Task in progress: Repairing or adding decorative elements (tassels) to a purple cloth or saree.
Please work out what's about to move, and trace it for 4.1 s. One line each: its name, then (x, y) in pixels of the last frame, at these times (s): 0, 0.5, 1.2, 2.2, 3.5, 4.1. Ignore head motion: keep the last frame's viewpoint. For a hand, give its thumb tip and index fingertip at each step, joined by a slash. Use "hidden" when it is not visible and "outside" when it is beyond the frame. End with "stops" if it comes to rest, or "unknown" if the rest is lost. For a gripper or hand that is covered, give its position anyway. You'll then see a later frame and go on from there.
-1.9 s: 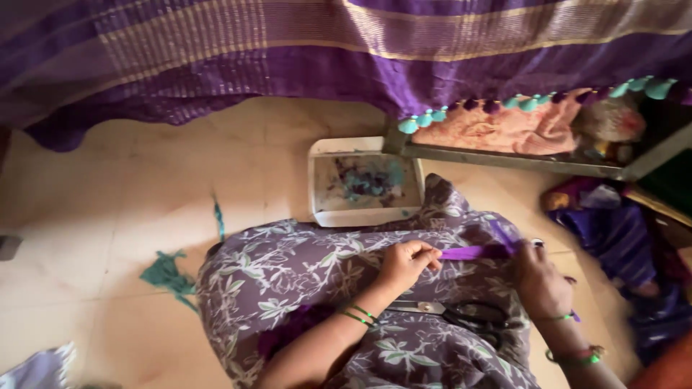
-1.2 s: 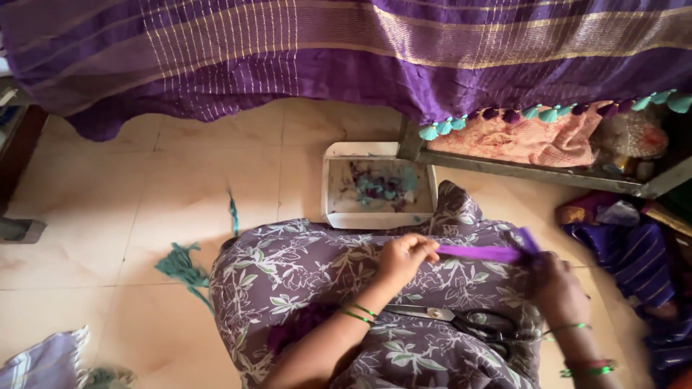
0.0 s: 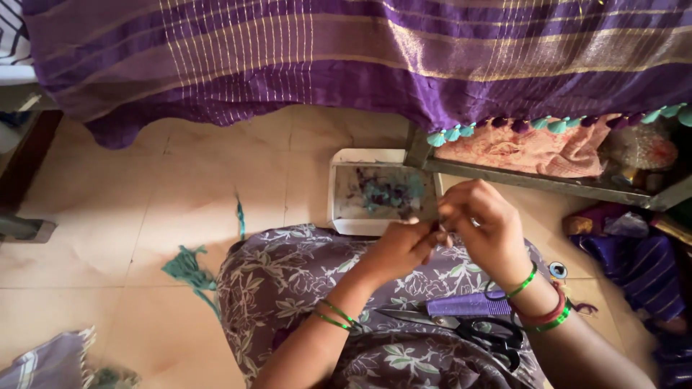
purple thread bundle: (437, 226) (476, 215) (460, 215) (441, 197) (424, 194) (420, 187)
purple saree with gold stripes and tassels: (373, 59) (373, 59) (373, 59) (410, 56) stops
left hand: (444, 233)/(444, 239) (418, 243)/(416, 255) (456, 238)/(456, 238) (426, 145)/(403, 154) (431, 144)/(429, 159) (430, 135)/(441, 151)
right hand: (448, 208)/(447, 205) (597, 145)/(589, 149) (526, 168)/(527, 162) (445, 163)/(441, 166) (438, 169)/(439, 164) (481, 325)/(478, 320)

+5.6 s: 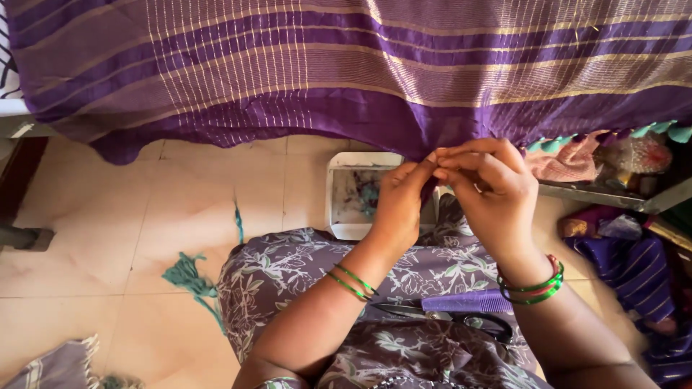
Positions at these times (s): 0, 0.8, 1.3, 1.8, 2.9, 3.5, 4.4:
purple thread bundle: (428, 189) (432, 190) (540, 129) (507, 201) (438, 183) (434, 186) (448, 185)
purple saree with gold stripes and tassels: (373, 73) (370, 78) (370, 77) (385, 81) (378, 85) (380, 82) (378, 77)
thin metal needle: (443, 158) (477, 144) hidden hidden hidden hidden hidden
left hand: (430, 157)/(444, 169) (433, 158)/(446, 167) (426, 159)/(431, 177) (443, 187)/(450, 172) (434, 167)/(429, 168) (436, 186)/(424, 179) (432, 165)/(433, 172)
right hand: (442, 170)/(447, 164) (482, 139)/(486, 139) unknown

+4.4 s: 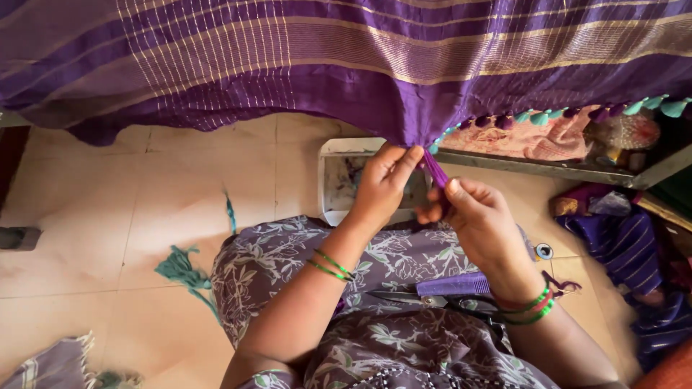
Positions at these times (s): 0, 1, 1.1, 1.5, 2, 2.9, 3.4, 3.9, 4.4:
purple plastic comb: (465, 284) (465, 284) (465, 284) (465, 284) (480, 287) (545, 160) (511, 170) (501, 179) (431, 300)
purple thread bundle: (436, 173) (413, 176) (413, 175) (430, 177) (419, 169) (399, 195) (417, 193) (412, 191) (418, 179)
left hand: (419, 153)/(421, 160) (410, 172)/(416, 168) (403, 168)/(404, 159) (427, 152)/(420, 167) (424, 147)/(426, 156) (432, 154)/(436, 167) (431, 159)/(425, 175) (424, 152)/(429, 166) (419, 173)/(430, 179)
right hand: (454, 185)/(435, 198) (420, 151)/(409, 155) (424, 154)/(416, 157) (433, 186)/(425, 188) (459, 312)/(447, 281) (472, 181)/(449, 162) (447, 194)/(433, 182) (450, 201)/(433, 192) (431, 228)/(436, 201)

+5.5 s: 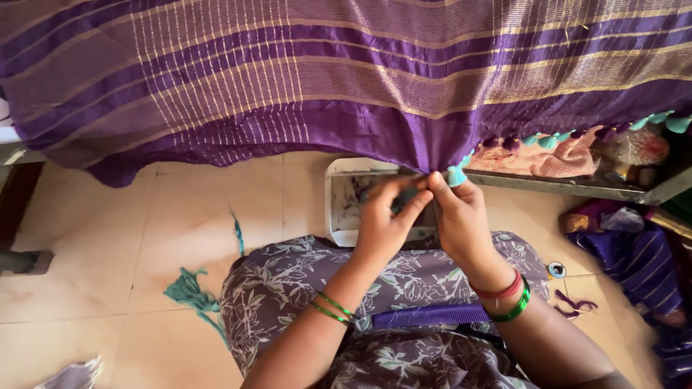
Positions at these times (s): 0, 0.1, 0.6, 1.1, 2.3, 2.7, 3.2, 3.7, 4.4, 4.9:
purple thread bundle: (424, 192) (424, 207) (437, 207) (434, 220) (415, 199) (431, 187) (425, 200) (422, 210) (416, 191) (419, 194)
purple saree with gold stripes and tassels: (368, 81) (372, 82) (367, 77) (372, 83) (363, 81) (365, 84) (366, 83) (367, 87) (364, 87) (348, 81)
left hand: (428, 192)/(417, 184) (428, 181)/(417, 172) (424, 178)/(428, 187) (425, 190)/(434, 182) (418, 180)/(417, 177) (425, 172)/(420, 171) (427, 188)/(418, 183) (428, 179)/(434, 180) (426, 179)/(423, 183) (416, 171)/(424, 176)
right hand: (434, 178)/(426, 178) (438, 181)/(428, 175) (453, 208)/(432, 218) (437, 239)/(430, 256) (428, 176)/(423, 168) (431, 183)/(424, 177) (430, 167)/(423, 170) (435, 190)/(427, 190) (568, 74)/(570, 88) (438, 230)/(433, 224)

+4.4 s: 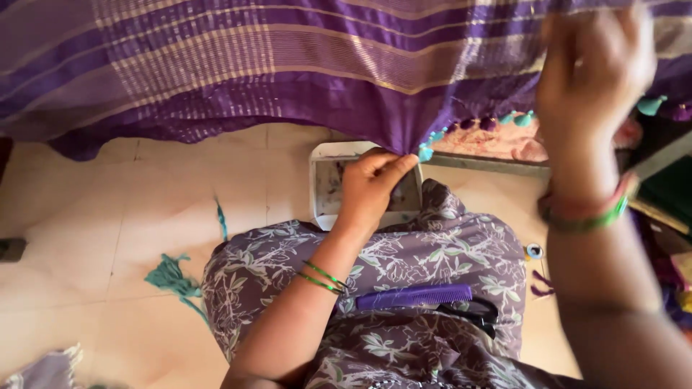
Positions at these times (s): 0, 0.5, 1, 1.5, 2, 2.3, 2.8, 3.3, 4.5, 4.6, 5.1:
purple thread bundle: (402, 173) (406, 176) (397, 164) (392, 208) (406, 178) (400, 191) (387, 176) (384, 191) (382, 187) (381, 187) (386, 190)
purple saree with gold stripes and tassels: (348, 65) (331, 59) (338, 60) (339, 65) (340, 66) (342, 67) (339, 65) (342, 59) (341, 69) (340, 68) (344, 61)
thin gold thread: hidden (387, 163) (404, 153) (397, 186) (407, 195) (408, 193) (406, 162) (384, 153) (387, 156) (385, 151) (392, 156)
left hand: (412, 160)/(410, 164) (402, 152)/(410, 157) (387, 147)/(394, 149) (405, 164)/(411, 168) (403, 151)/(413, 156) (404, 151)/(412, 155) (395, 156)/(396, 163) (390, 161)/(397, 158) (388, 159)/(385, 155) (387, 158)/(383, 154) (393, 160)/(394, 157)
right hand: (554, 48)/(556, 63) (424, 210)/(419, 205) unknown

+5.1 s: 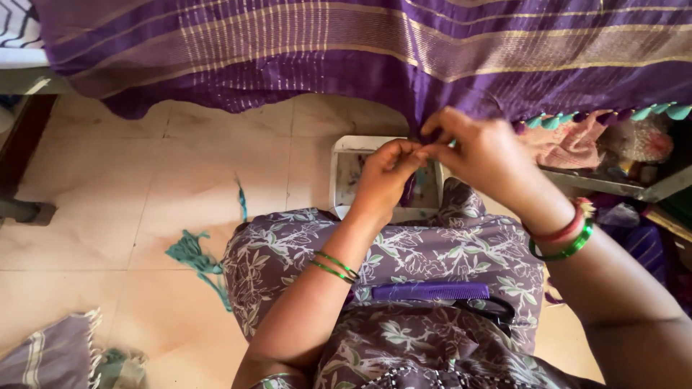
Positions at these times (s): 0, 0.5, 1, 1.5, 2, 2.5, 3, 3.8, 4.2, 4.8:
purple thread bundle: (410, 184) (408, 182) (412, 182) (410, 188) (413, 161) (418, 179) (413, 180) (418, 162) stops
thin gold thread: (422, 149) (431, 155) (428, 155) (425, 156) (412, 141) (424, 154) (415, 172) (422, 150) (436, 155) (423, 147)
left hand: (421, 154)/(421, 152) (420, 159)/(422, 151) (421, 155)/(417, 149) (418, 154)/(413, 152) (413, 151)/(413, 146) (422, 160)/(414, 155) (412, 141)/(414, 158) (429, 158)/(422, 158) (435, 162)/(429, 159) (421, 151)/(418, 154)
right hand: (427, 143)/(434, 129) (445, 158)/(445, 149) (456, 169)/(440, 164) (443, 160)/(436, 161) (413, 134)/(415, 127) (434, 146)/(428, 148) (432, 148)/(431, 152) (431, 149)/(435, 148) (452, 148)/(447, 144) (434, 153)/(428, 142)

